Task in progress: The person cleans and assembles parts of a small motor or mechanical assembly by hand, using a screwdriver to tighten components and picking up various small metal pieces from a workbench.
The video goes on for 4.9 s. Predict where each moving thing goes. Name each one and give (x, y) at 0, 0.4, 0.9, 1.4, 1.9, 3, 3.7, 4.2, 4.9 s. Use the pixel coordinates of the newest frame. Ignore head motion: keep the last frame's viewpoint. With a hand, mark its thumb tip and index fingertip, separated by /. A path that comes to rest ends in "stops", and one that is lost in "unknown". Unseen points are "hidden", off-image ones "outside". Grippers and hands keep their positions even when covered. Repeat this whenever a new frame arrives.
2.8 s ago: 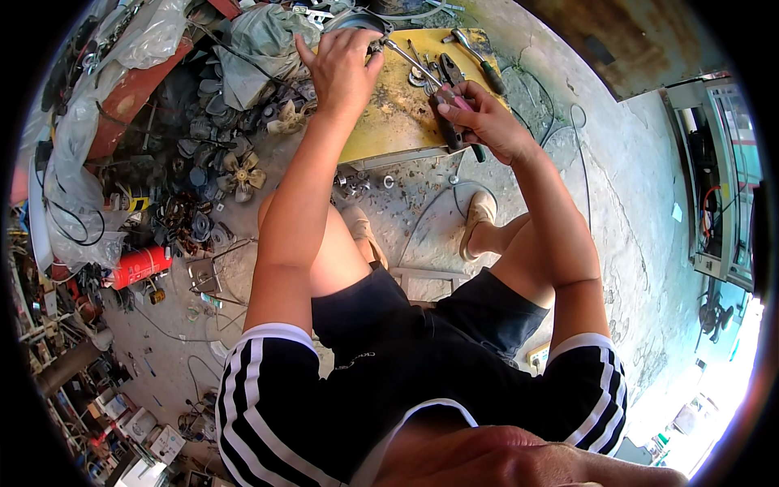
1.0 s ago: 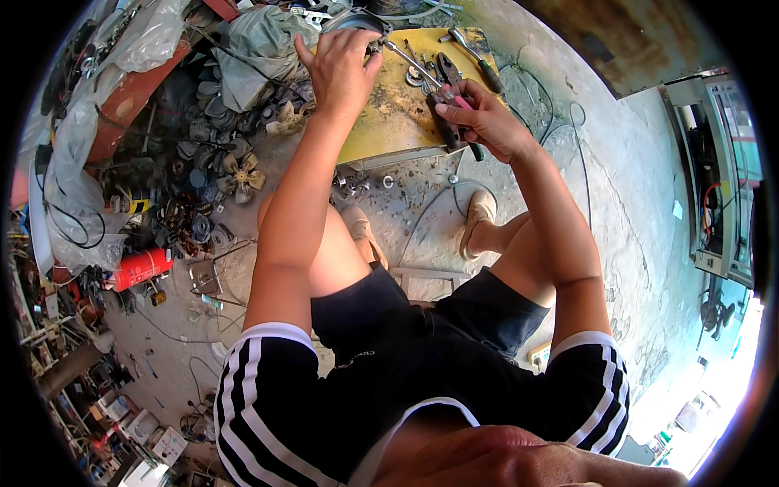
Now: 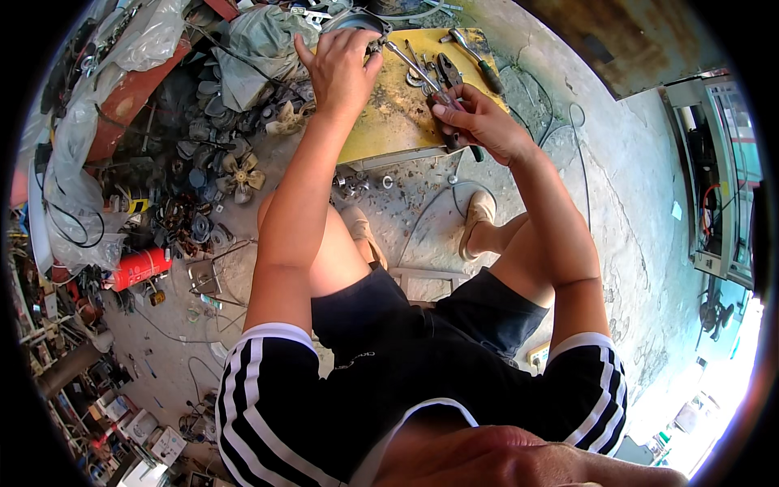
round gray metal motor end cover: (355, 27) (355, 27) (355, 26) (355, 26) (355, 26) (361, 29) (366, 29) (404, 37) (396, 42)
red-handled socket screwdriver: (437, 90) (438, 90) (439, 89) (437, 88) (437, 89) (445, 90) (475, 77) (461, 60) (455, 52)
right hand: (439, 101)/(432, 107) (439, 101)/(435, 107) (441, 100)/(435, 105) (442, 98)/(438, 109) (438, 100)/(433, 102) (444, 95)/(442, 104) (449, 83)/(449, 93) (435, 62)/(432, 81) (426, 60)/(436, 54)

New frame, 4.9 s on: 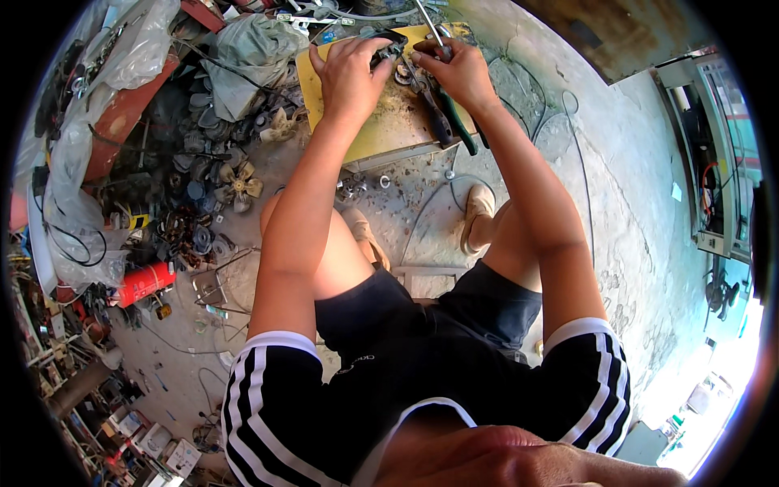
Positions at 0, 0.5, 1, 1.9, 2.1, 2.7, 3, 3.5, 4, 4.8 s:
round gray metal motor end cover: (382, 41) (390, 51) (397, 60) (381, 57) (356, 62) (342, 51) (339, 54) (331, 44) (334, 46) (342, 47)
red-handled socket screwdriver: (442, 47) (439, 48) (434, 60) (470, 45) (449, 50) (425, 71) (425, 72) (427, 72) (428, 75) (429, 94)
left hand: (389, 62)/(386, 44) (400, 69)/(400, 53) (403, 77)/(410, 47) (381, 69)/(380, 43) (369, 66)/(350, 45) (358, 53)/(342, 43) (358, 54)/(345, 52) (359, 58)/(352, 47) (360, 60)/(357, 50) (356, 72)/(362, 53)
right hand: (413, 57)/(423, 51) (412, 66)/(421, 47) (420, 75)/(421, 57) (442, 56)/(455, 54) (431, 61)/(446, 60) (428, 85)/(431, 66) (433, 86)/(432, 67) (439, 85)/(435, 64) (437, 91)/(436, 70) (444, 91)/(417, 87)

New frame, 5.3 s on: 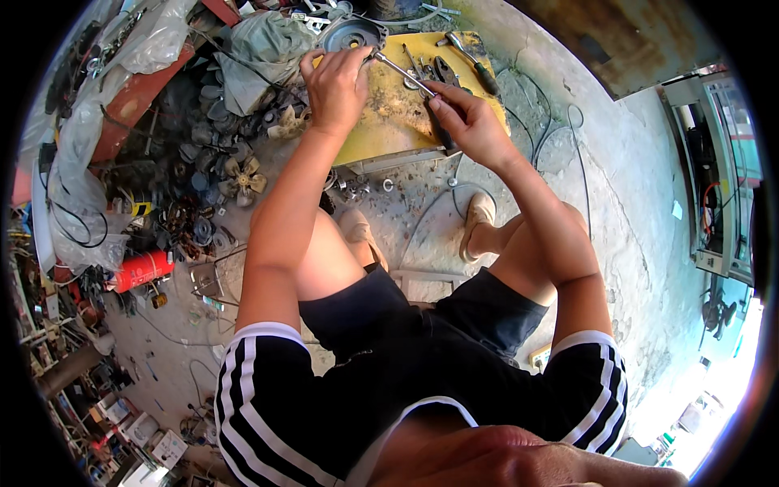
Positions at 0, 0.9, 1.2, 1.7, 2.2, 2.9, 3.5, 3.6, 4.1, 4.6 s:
round gray metal motor end cover: (353, 39) (331, 29) (324, 32) (321, 34) (324, 37) (322, 45) (322, 50) (322, 51) (324, 49) (336, 43)
red-handled socket screwdriver: (432, 95) (416, 89) (410, 91) (410, 94) (408, 91) (404, 107) (397, 111) (395, 112) (411, 83) (428, 76)
left hand: (368, 64)/(369, 50) (271, 31)/(332, 10) (280, 24)/(332, 9) (274, 22)/(321, 6) (291, 19)/(318, 8) (303, 28)/(323, 13) (304, 34)/(315, 22) (311, 34)/(313, 25) (305, 27)/(315, 27) (319, 25)/(304, 34)
right hand: (432, 103)/(424, 85) (419, 94)/(404, 80) (415, 92)/(394, 81) (426, 90)/(397, 99) (426, 89)/(392, 98) (414, 103)/(391, 122) (393, 111)/(407, 139) (393, 115)/(408, 136) (435, 80)/(403, 93) (446, 82)/(432, 80)

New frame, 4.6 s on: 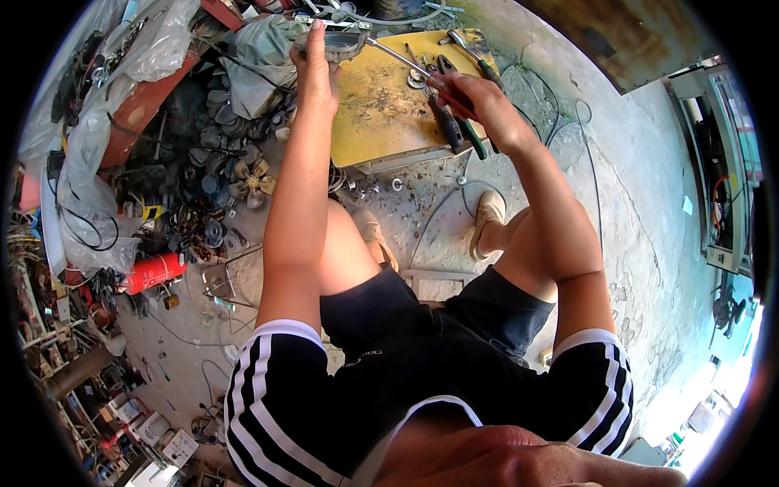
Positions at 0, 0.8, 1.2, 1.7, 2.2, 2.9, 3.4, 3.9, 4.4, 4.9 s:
round gray metal motor end cover: (336, 46) (371, 64) (371, 65) (370, 64) (372, 64) (372, 51) (375, 51) (360, 44) (351, 55) (352, 62)
red-handled socket screwdriver: (428, 75) (446, 75) (445, 78) (446, 78) (447, 57) (457, 27) (455, 20) (441, 13) (451, 31) (462, 32)
left hand: (318, 30)/(305, 38) (366, 57)/(354, 59) (373, 72)/(366, 59) (390, 76)/(377, 66) (388, 68)/(376, 61) (388, 52)/(378, 45) (391, 51)/(380, 45) (379, 46)/(366, 39) (364, 50)/(350, 46) (370, 57)/(355, 51)
right hand: (446, 81)/(433, 79) (466, 76)/(451, 74) (464, 78)/(451, 78) (465, 75)/(451, 77) (488, 44)/(475, 54) (507, 25)/(520, 5) (508, 11)/outside (489, 10)/(499, 0) (474, 30)/(499, 13) (480, 32)/(505, 10)

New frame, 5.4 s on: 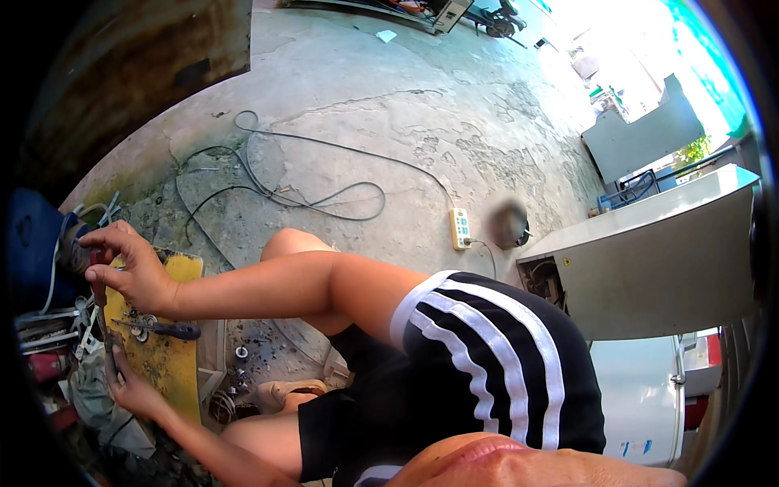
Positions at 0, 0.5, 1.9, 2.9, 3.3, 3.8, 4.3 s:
red-handled socket screwdriver: (100, 296) (93, 296) (88, 306) (87, 316) (87, 317) (89, 315) (87, 323)
right hand: (99, 276)/(89, 236) (93, 279)/(81, 234) (90, 288)/(74, 250) (86, 290)/(75, 251) (89, 289)/(76, 251) (90, 283)/(76, 259) (89, 290)/(74, 263)

